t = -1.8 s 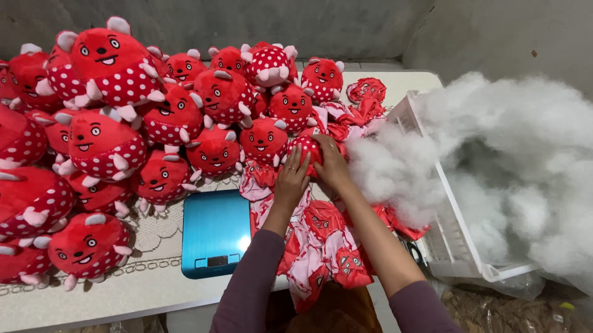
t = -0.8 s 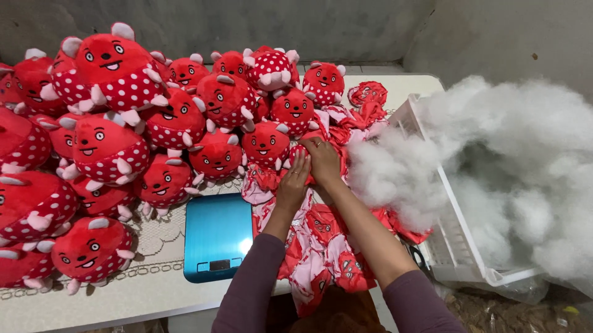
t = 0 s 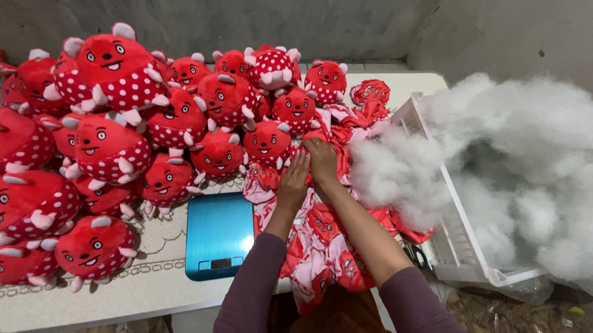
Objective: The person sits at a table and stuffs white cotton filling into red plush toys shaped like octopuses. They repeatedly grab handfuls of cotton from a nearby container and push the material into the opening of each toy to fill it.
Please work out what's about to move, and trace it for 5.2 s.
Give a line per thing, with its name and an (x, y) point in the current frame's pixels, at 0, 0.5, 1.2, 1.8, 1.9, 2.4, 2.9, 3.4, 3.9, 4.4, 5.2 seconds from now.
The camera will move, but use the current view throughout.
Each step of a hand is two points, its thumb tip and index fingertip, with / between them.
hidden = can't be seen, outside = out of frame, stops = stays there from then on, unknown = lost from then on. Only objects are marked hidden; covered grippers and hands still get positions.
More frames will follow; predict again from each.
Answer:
tuft of white cotton: hidden hidden hidden hidden hidden (352, 160) (352, 164) (352, 153) (350, 165) (332, 164) (308, 178)
left hand: (304, 170)/(309, 155) (302, 172)/(306, 153) (310, 179)/(311, 156) (308, 173)/(309, 163) (312, 175)/(310, 161) (341, 171)/(350, 146) (342, 163)/(343, 161) (347, 160)/(348, 157) (338, 162)/(339, 161) (333, 168)/(328, 154) (303, 170)/(302, 153)
right hand: (309, 154)/(301, 146) (313, 185)/(316, 155) (316, 173)/(311, 163) (317, 173)/(315, 155) (319, 176)/(317, 155) (357, 170)/(352, 147) (361, 167)/(358, 155) (356, 157)/(355, 156) (362, 160)/(360, 157) (333, 173)/(330, 150) (314, 178)/(308, 163)

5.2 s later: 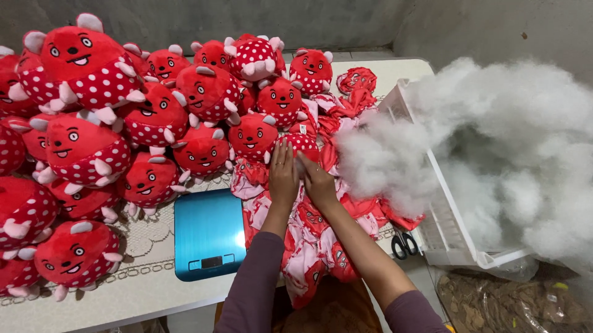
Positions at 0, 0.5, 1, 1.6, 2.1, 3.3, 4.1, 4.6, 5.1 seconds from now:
left hand: (293, 160)/(291, 143) (291, 165)/(293, 144) (293, 167)/(293, 143) (292, 164)/(290, 144) (291, 166)/(294, 146) (289, 165)/(294, 146) (282, 169)/(285, 145) (286, 170)/(290, 148) (290, 166)/(295, 157)
right hand: (304, 169)/(298, 154) (296, 139)/(289, 129) (308, 158)/(295, 131) (300, 155)/(298, 138) (296, 150)/(282, 131) (306, 170)/(289, 136) (302, 175)/(304, 151) (308, 169)/(299, 154) (303, 170)/(296, 148)

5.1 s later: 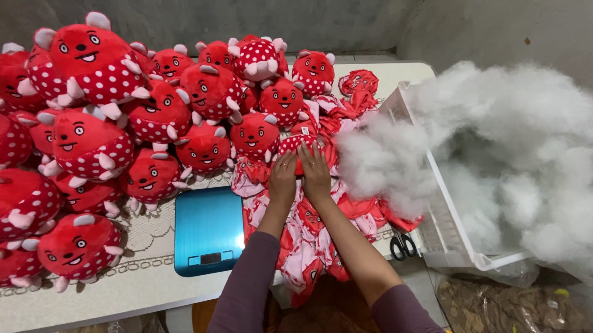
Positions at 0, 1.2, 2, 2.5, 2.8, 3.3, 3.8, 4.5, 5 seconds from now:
left hand: (292, 164)/(297, 155) (291, 160)/(296, 148) (298, 163)/(305, 155) (303, 165)/(301, 161) (307, 166)/(308, 160) (304, 163)/(305, 156) (291, 162)/(301, 155) (298, 171)/(310, 153) (302, 163)/(299, 159)
right hand: (305, 169)/(298, 146) (300, 166)/(302, 148) (306, 164)/(307, 150) (305, 160)/(305, 150) (310, 162)/(310, 156) (308, 164)/(309, 156) (308, 165)/(305, 156) (303, 164)/(311, 158) (302, 161)/(308, 151)

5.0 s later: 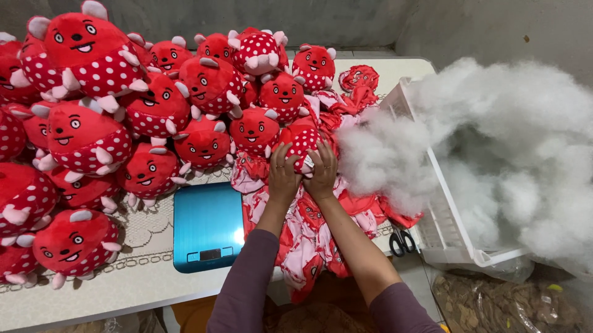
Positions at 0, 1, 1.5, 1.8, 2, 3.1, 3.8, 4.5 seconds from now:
left hand: (301, 161)/(299, 157) (294, 161)/(299, 157) (294, 164)/(298, 156) (289, 163)/(296, 153) (290, 162)/(297, 149) (299, 162)/(304, 151) (294, 160)/(299, 153) (301, 162)/(299, 156)

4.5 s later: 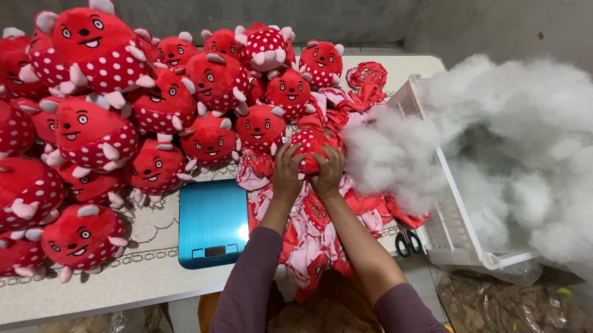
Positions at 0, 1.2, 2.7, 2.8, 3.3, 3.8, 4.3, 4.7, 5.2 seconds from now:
left hand: (307, 160)/(305, 154) (304, 159)/(306, 143) (292, 167)/(298, 141) (291, 164)/(300, 140) (298, 162)/(303, 148) (315, 168)/(315, 149) (344, 140)/(350, 123) (348, 143)/(357, 121) (349, 144)/(348, 142)
right hand: (313, 158)/(312, 151) (307, 162)/(316, 150) (318, 158)/(317, 141) (317, 158)/(315, 141) (314, 159)/(309, 147) (329, 160)/(325, 138) (353, 148)/(349, 131) (368, 148)/(369, 135) (364, 151)/(360, 138)

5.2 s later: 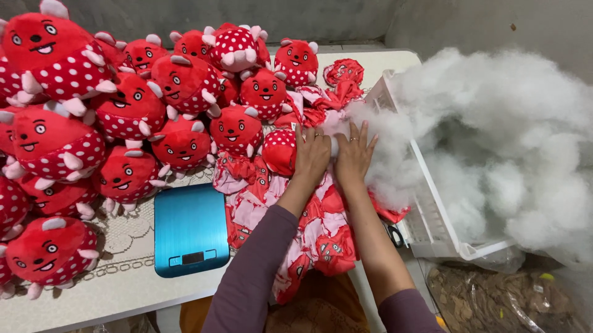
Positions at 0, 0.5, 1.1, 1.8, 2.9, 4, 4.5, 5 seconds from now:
tuft of white cotton: (334, 143) (333, 146) (332, 146) (324, 140) (277, 158) hidden hidden hidden
left hand: (326, 143)/(325, 142) (324, 144)/(331, 127) (324, 145)/(324, 139) (310, 139)/(314, 130) (279, 154)/(270, 136) (279, 156)/(277, 142) stops
right hand: (342, 149)/(337, 137) (341, 144)/(340, 141) (335, 140)/(336, 138) (326, 150)/(331, 125) (280, 172)/(280, 162) (281, 163)/(268, 148) (286, 150)/(282, 142) (282, 158)/(282, 142)

